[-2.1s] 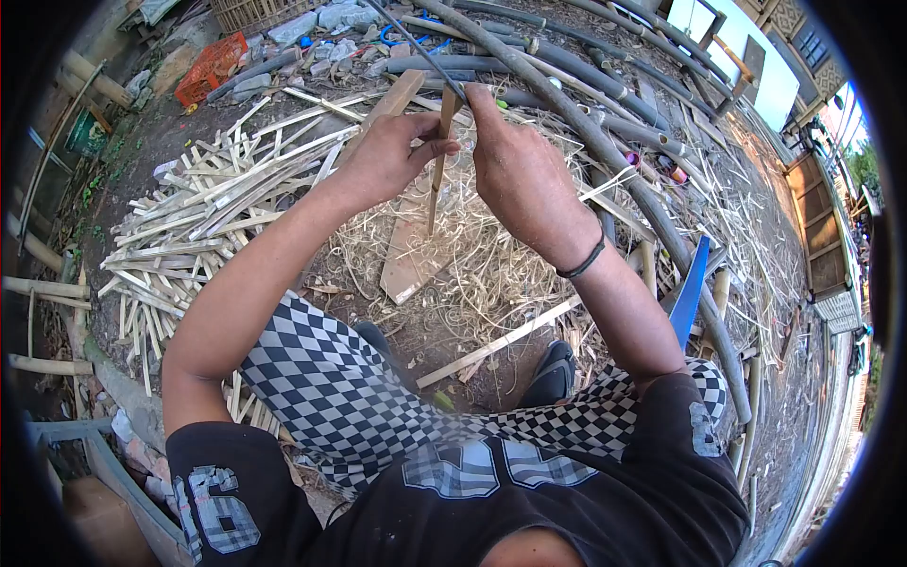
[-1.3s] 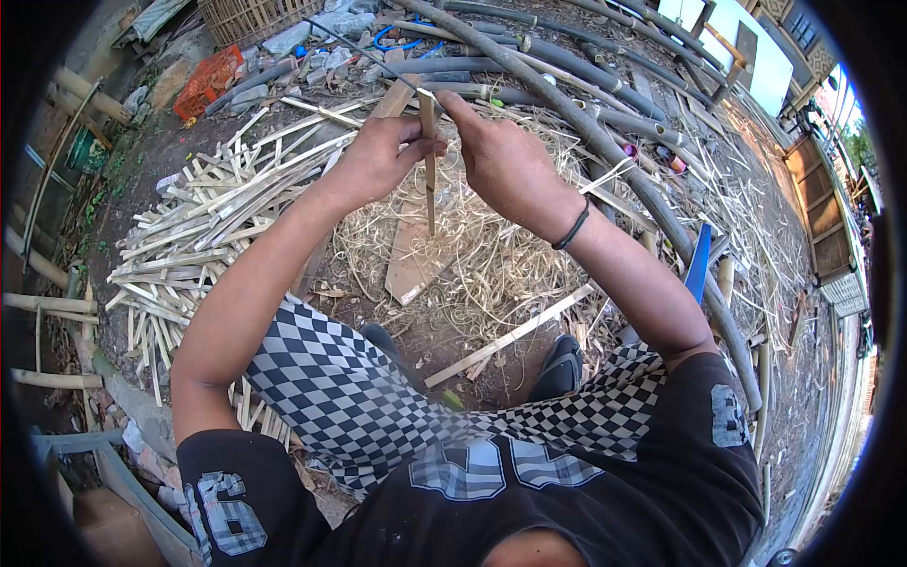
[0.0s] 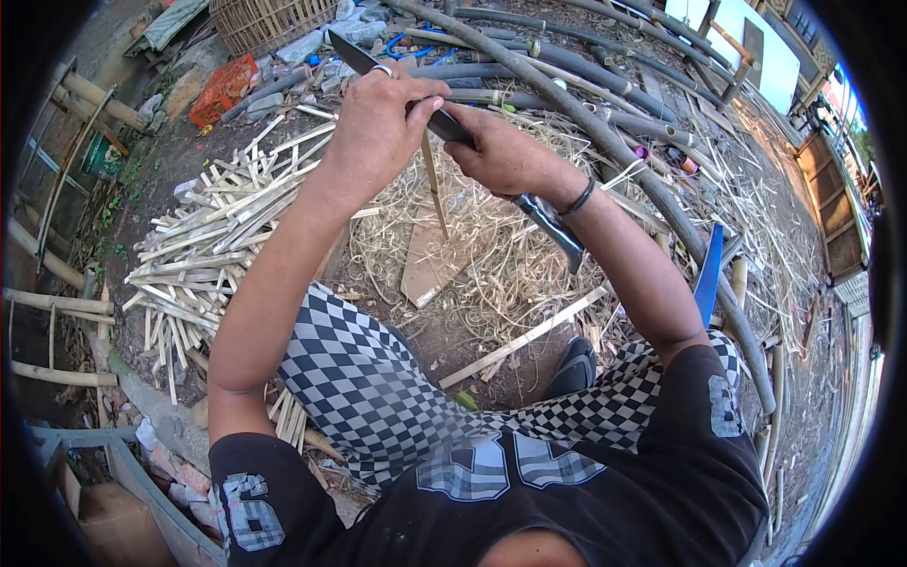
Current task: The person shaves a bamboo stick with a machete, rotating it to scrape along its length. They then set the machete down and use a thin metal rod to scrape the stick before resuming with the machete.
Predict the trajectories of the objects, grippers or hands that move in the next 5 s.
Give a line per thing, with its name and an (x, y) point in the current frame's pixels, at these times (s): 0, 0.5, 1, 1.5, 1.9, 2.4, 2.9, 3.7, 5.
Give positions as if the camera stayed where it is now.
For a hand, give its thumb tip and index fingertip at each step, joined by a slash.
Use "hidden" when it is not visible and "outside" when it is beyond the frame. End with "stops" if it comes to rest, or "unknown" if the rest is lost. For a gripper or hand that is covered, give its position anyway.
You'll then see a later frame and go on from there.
machete: (451, 129) (464, 122) (459, 105) (450, 120) (451, 128) (444, 125) (440, 134) (429, 185) (416, 198)
flat pale bamboo strip: (431, 170) (436, 167) (440, 167) (437, 167) (433, 166) (431, 169) (428, 170) (398, 157) (397, 188)
left hand: (438, 98)/(440, 84) (441, 95)/(450, 65) (446, 87)/(455, 81) (434, 85)/(442, 76) (435, 91)/(447, 75) (429, 90)/(434, 79) (427, 98)/(434, 85) (370, 103)/(379, 85) (388, 134)/(390, 135)
right hand: (449, 139)/(430, 96) (461, 138)/(447, 129) (469, 124)/(448, 93) (455, 138)/(440, 104) (459, 137)/(434, 109) (459, 135)/(444, 116) (462, 151)/(437, 123) (431, 184)/(435, 183) (425, 208)/(425, 195)

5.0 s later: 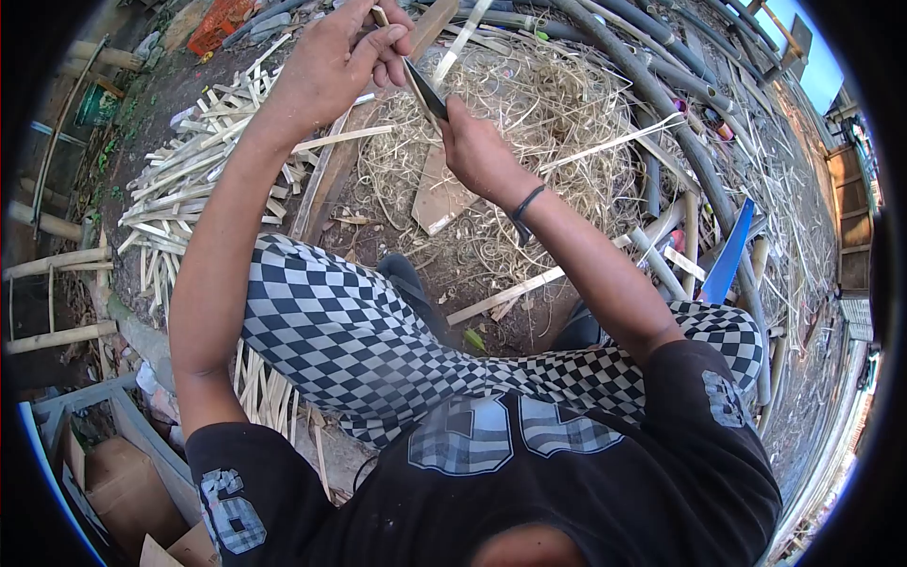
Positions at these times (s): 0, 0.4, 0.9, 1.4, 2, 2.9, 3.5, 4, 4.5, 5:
machete: (438, 113) (447, 104) (455, 90) (445, 122) (489, 168) (482, 130) (452, 82) (460, 95) (456, 119) (452, 100)
flat pale bamboo strip: (418, 96) (426, 90) (426, 77) (414, 87) (418, 94) (448, 68) (444, 71) (447, 64) (431, 70) (435, 75)
left hand: (410, 28)/(412, 31) (414, 15)/(416, 20) (422, 15)/(419, 20) (400, 30)/(401, 34) (360, 56)/(367, 41) outside/(384, 4) outside/(389, 34) outside/(396, 35) outside/(372, 45) (358, 1)/(375, 53)
right hand: (448, 126)/(450, 110) (455, 122)/(458, 110) (449, 98)/(459, 93) (452, 135)/(456, 124) (491, 158)/(495, 142) (490, 136)/(480, 99) (458, 99)/(468, 92) (463, 110)/(470, 103) (462, 130)/(468, 125) (459, 111)/(463, 102)

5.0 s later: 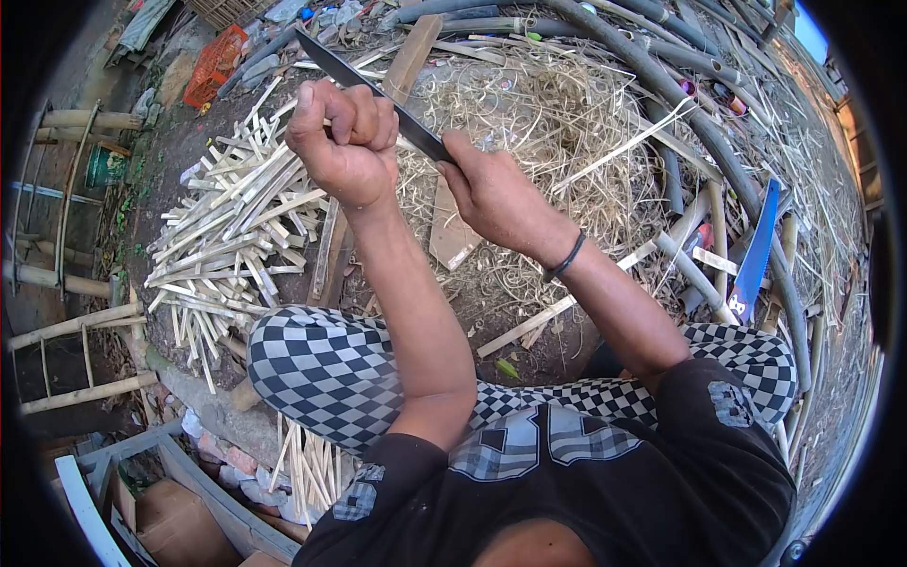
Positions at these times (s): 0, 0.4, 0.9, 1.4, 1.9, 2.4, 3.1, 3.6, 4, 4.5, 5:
machete: (438, 152) (454, 159) (451, 178) (402, 198) (440, 206) (436, 190) (461, 194) (476, 187) (494, 199) (508, 230) (546, 264)
flat pale bamboo strip: (404, 146) (414, 148) (399, 155) (390, 183) (403, 192) (398, 185) (406, 180) (402, 171) (409, 162) (273, 157) (285, 33)
left hand: (297, 84)/(335, 133) (315, 78)/(350, 130) (283, 92)/(326, 138) (238, 157)/(274, 188) (257, 150)/(287, 192) (240, 157)/(274, 195) (255, 141)/(284, 184) (249, 141)/(279, 181) (254, 120)/(284, 164) (26, 282)/(71, 297) (52, 254)/(58, 234)
right hand: (447, 163)/(450, 151) (457, 168)/(462, 158) (458, 189)/(463, 179) (431, 226)/(423, 208) (445, 226)/(439, 206) (458, 217)/(449, 201) (471, 215)/(468, 197) (484, 210)/(481, 195) (500, 222)/(499, 207) (445, 154)/(462, 140) outside

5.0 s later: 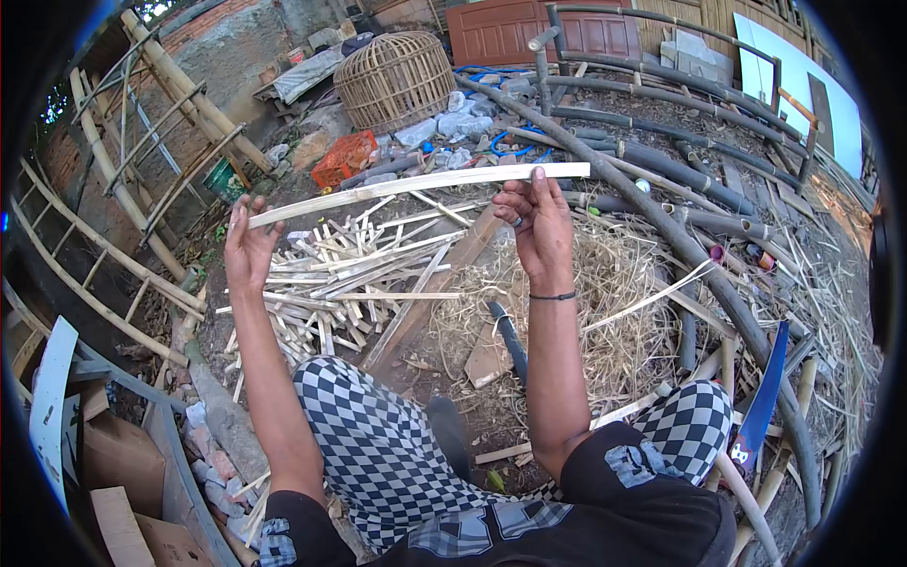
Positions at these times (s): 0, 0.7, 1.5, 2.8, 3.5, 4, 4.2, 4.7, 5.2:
flat pale bamboo strip: (411, 183) (449, 190) (449, 197) (270, 472) hidden hidden hidden hidden hidden
left hand: (232, 203)/(242, 197) (314, 229)/(312, 223) (321, 237)/(317, 228) (263, 534)/(261, 536) (328, 331)/(314, 310) (378, 290)/(369, 271) (359, 281)/(343, 264) (344, 289)/(328, 279) (294, 317)/(275, 330)
right hand: (543, 167)/(524, 169) (567, 169)/(538, 169) (562, 175)/(539, 166) (453, 271)/(444, 273) (450, 280)/(442, 283) (491, 292)/(487, 296) (500, 291)/(496, 295) (492, 292)/(489, 297) (469, 297)/(467, 300)

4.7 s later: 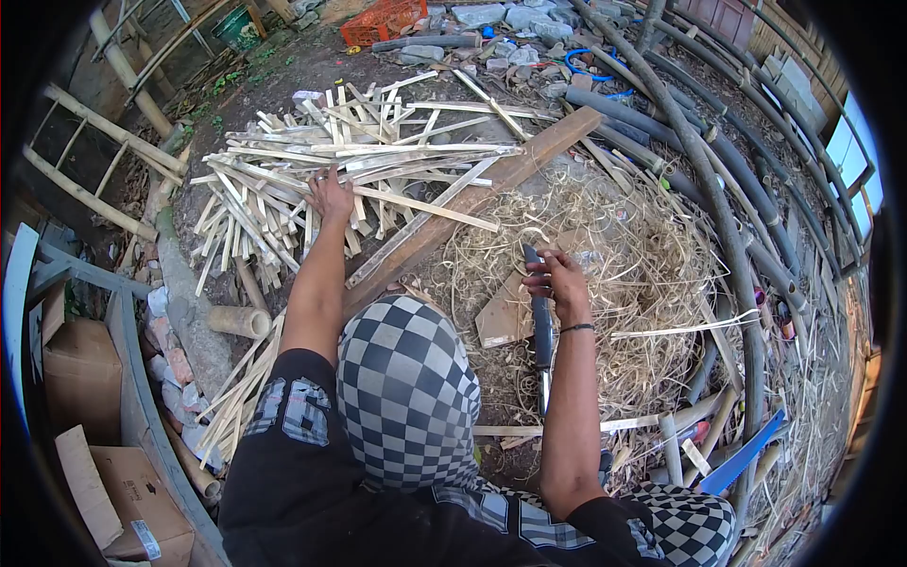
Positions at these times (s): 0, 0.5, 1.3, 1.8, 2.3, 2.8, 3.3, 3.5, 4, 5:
machete: (543, 329) (543, 329) (543, 329) (543, 329) (543, 329) (543, 329) (545, 329) (545, 335) (552, 345) (768, 337)
rough bamboo strip with a node: hidden hidden (249, 230) (324, 85) (660, 166) (563, 200) (578, 222) (573, 224) (544, 206) (602, 281)
left hand: (351, 179)/(332, 163) (279, 205)/(252, 219) (273, 258)/(272, 260) (336, 209)/(331, 180) (558, 204)/(561, 137) (617, 153)/(626, 109) (592, 183)/(599, 154) (595, 187)/(598, 159) (571, 154)/(575, 130) (635, 261)/(629, 230)
right hand: (547, 248)/(538, 249) (518, 246)/(512, 246) (498, 264)/(492, 263) (472, 219)/(479, 195) (628, 187)/(622, 181) (528, 245)/(526, 228) (542, 336)/(566, 310) (543, 343)/(578, 325) (553, 354)/(558, 354) (729, 309)/(730, 279)

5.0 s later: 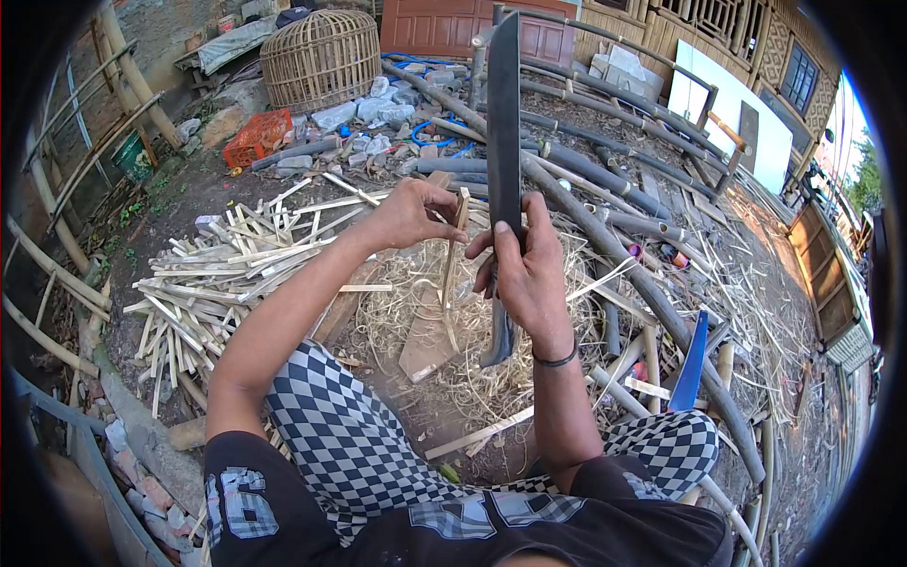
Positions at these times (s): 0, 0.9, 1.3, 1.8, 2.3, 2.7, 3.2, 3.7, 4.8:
machete: (505, 206) (502, 222) (496, 229) (483, 228) (495, 209) (496, 207) (497, 208) (496, 205) (483, 219)
left hand: (463, 237)/(455, 224) (448, 204)/(438, 140) (436, 174)/(445, 154) (446, 180)/(447, 169) (451, 191)/(457, 178) (452, 191)/(457, 179) (455, 193)/(459, 182) (453, 199)/(447, 184) (447, 232)/(444, 227)
right hand: (503, 218)/(498, 206) (498, 230)/(501, 211) (488, 231)/(495, 214) (474, 226)/(480, 208) (484, 208)/(491, 188) (485, 206)/(490, 187) (488, 207)/(496, 185) (485, 213)/(492, 189) (476, 226)/(476, 209)

